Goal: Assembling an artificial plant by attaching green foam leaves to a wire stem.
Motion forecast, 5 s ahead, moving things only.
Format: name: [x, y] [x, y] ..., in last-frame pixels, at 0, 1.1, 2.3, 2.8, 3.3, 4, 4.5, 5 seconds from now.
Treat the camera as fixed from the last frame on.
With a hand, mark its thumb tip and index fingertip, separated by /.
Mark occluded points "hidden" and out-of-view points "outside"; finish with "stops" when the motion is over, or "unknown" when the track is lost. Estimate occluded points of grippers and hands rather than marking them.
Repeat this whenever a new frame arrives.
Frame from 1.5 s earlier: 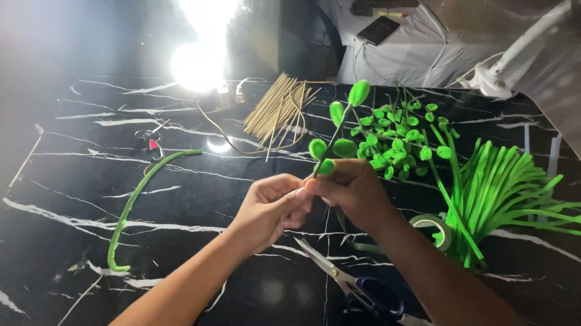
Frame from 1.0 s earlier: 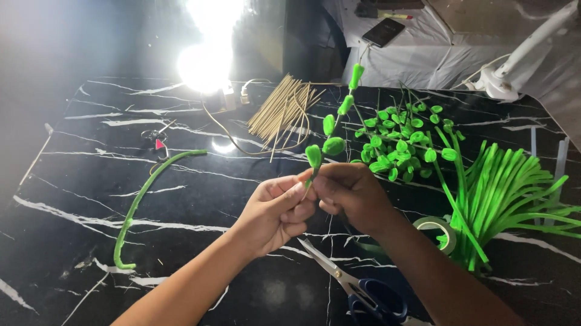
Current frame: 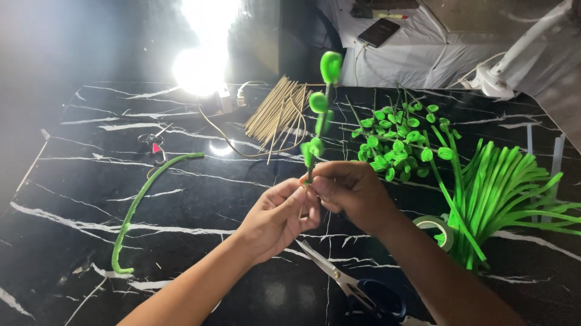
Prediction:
wire stem with green leaves: [320, 131] [306, 144] [299, 145] [307, 141] stops
green looped leaf: hidden hidden hidden hidden [344, 188] [333, 194] [317, 189] [344, 165]
left hand: [302, 191]/[315, 195] [315, 207]/[319, 203] [306, 196]/[315, 193] [298, 192]/[306, 191] stops
right hand: [315, 181]/[318, 194] [306, 189]/[308, 196] [323, 182]/[317, 187] [329, 184]/[326, 197] [352, 196]/[349, 192] [342, 201]/[337, 189] [327, 199]/[316, 180] [346, 161]/[344, 160]

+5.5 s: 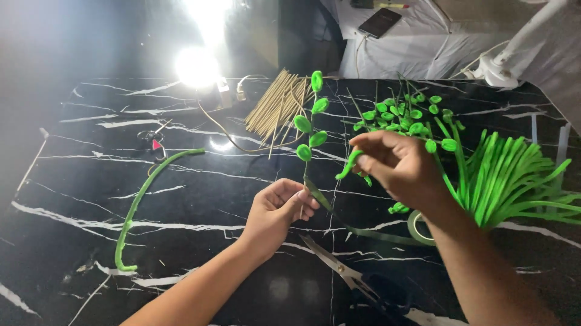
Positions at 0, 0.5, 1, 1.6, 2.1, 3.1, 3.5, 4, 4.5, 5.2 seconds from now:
wire stem with green leaves: [310, 137] [318, 137] [327, 140] [311, 138] [311, 136] [322, 140] [325, 142] [328, 144] [319, 140] [312, 139]
green looped leaf: [352, 160] [320, 180] [316, 184] [323, 178] [318, 178] [316, 174] stops
left hand: [307, 190]/[312, 189] [309, 191]/[314, 188] [312, 192]/[314, 187] [311, 192]/[314, 186] [310, 191]/[316, 188] [313, 190]/[321, 186] [305, 190]/[313, 190] [304, 190]/[304, 198] [304, 186]/[309, 191] [300, 182]/[304, 188]
right hand: [361, 161]/[353, 144] [325, 183]/[316, 168] [324, 181]/[317, 172] [326, 185]/[323, 170] [319, 181]/[322, 175] [321, 175]/[322, 168] [317, 178]/[321, 171] [314, 181]/[318, 174] [320, 179]/[318, 170] [307, 188]/[307, 183]

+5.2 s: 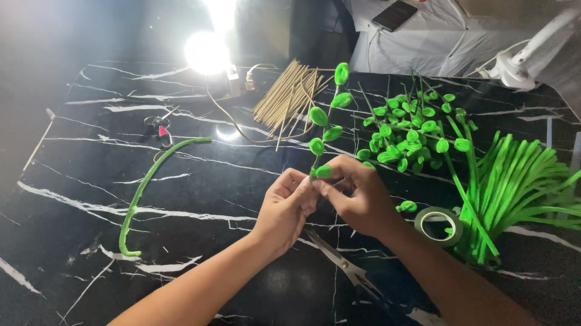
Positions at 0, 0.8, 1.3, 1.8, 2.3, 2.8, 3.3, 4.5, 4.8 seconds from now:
wire stem with green leaves: [325, 133] [323, 132] [325, 132] [324, 132] [335, 137] [354, 137] [359, 138] [365, 135] [393, 146]
green looped leaf: [323, 171] [323, 167] [330, 166] [329, 169] [334, 177] [336, 156] [330, 174] [351, 176] [349, 177]
left hand: [309, 177]/[314, 183] [308, 177]/[312, 183] [312, 174]/[327, 184] [324, 192]/[330, 187] [322, 191]/[340, 183] [327, 192]/[338, 188] [326, 199]/[337, 206] [328, 198]/[341, 204] [324, 190]/[339, 196]
right hand: [317, 183]/[317, 178] [321, 178]/[316, 176] [324, 174]/[321, 176] [321, 175]/[316, 181] [326, 187]/[319, 190] [329, 183]/[334, 186] [327, 198]/[335, 200] [329, 195]/[336, 200] [334, 190]/[329, 189]

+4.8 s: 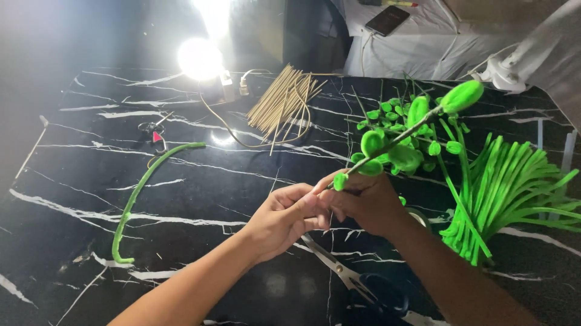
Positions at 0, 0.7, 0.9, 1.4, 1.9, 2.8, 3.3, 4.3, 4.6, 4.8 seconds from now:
wire stem with green leaves: [383, 149] [324, 141] [296, 151] [272, 142] [278, 142] [269, 144] [262, 138] [252, 154] [258, 146] [249, 150]
green looped leaf: [340, 181] [331, 171] [315, 185] [286, 172] [297, 160] [291, 158] [285, 155] [271, 169] [271, 161] [267, 168]
left hand: [316, 195]/[331, 200] [312, 192]/[320, 182] [314, 199]/[313, 193] [303, 175]/[314, 175] [313, 188]/[316, 177] [317, 188]/[317, 173] [311, 184]/[314, 156] [317, 191]/[315, 182] [309, 184]/[313, 182] [306, 185]/[311, 182]
right hand: [326, 194]/[322, 194] [315, 204]/[331, 208] [309, 205]/[324, 215] [318, 200]/[315, 212] [323, 205]/[320, 217] [318, 207]/[323, 215] [318, 199]/[314, 205] [316, 199]/[322, 217] [318, 201]/[312, 205] [324, 196]/[318, 201]

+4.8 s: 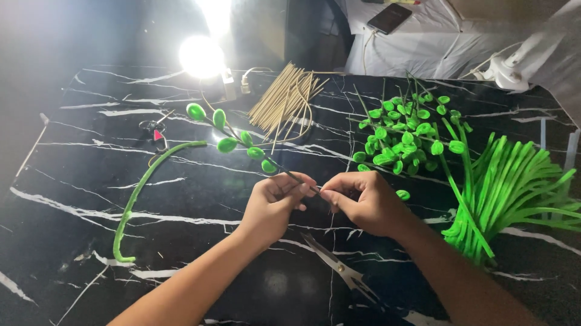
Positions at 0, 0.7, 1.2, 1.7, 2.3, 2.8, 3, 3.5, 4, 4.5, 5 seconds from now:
wire stem with green leaves: [251, 149] [248, 151] [234, 152] [238, 155] [242, 163] [240, 157] [245, 159] [254, 160] [262, 153] [271, 143] [286, 140]
blue-handled scissors: [350, 275] [352, 274] [381, 269] [354, 273] [361, 261] [367, 253] [359, 246] [368, 264] stops
green looped leaf: [269, 167] [269, 170] [256, 166] [262, 170] [272, 180] [268, 176] [272, 179] [279, 180] [289, 182] [295, 176] [306, 166]
left hand: [308, 185]/[313, 181] [309, 185]/[316, 187] [302, 177]/[308, 178] [313, 177]/[320, 178] [321, 192]/[328, 188] [317, 186]/[324, 185] [324, 192]/[329, 193] [328, 196]/[333, 196] [334, 204]/[341, 203] [332, 205]/[334, 212] [332, 207]/[318, 219]
right hand: [326, 195]/[320, 201] [365, 307]/[377, 293] [396, 314]/[391, 285] outside/[352, 284] [356, 286]/[355, 267] [372, 286]/[369, 247] [363, 267]/[364, 257] [340, 214]/[347, 209] [344, 210]/[341, 224] [339, 213]/[336, 236] [336, 224]/[342, 235]

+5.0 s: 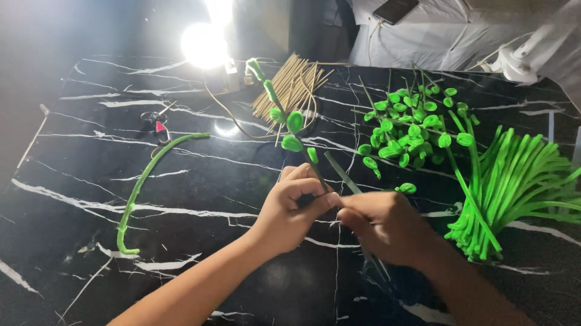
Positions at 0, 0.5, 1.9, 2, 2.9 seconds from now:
wire stem with green leaves: [291, 129] [315, 135] [347, 148] [352, 152] [360, 159]
green looped leaf: [312, 156] [325, 166] [357, 191] stops
left hand: [339, 198]/[324, 210] [339, 208]/[319, 217] [354, 226]/[335, 237] [356, 228]/[340, 238] [353, 228]/[335, 245]
right hand: [343, 215]/[348, 226] [491, 183]/[482, 165] [348, 199]/[357, 203] [349, 200]/[344, 196] [368, 171]/[376, 181]

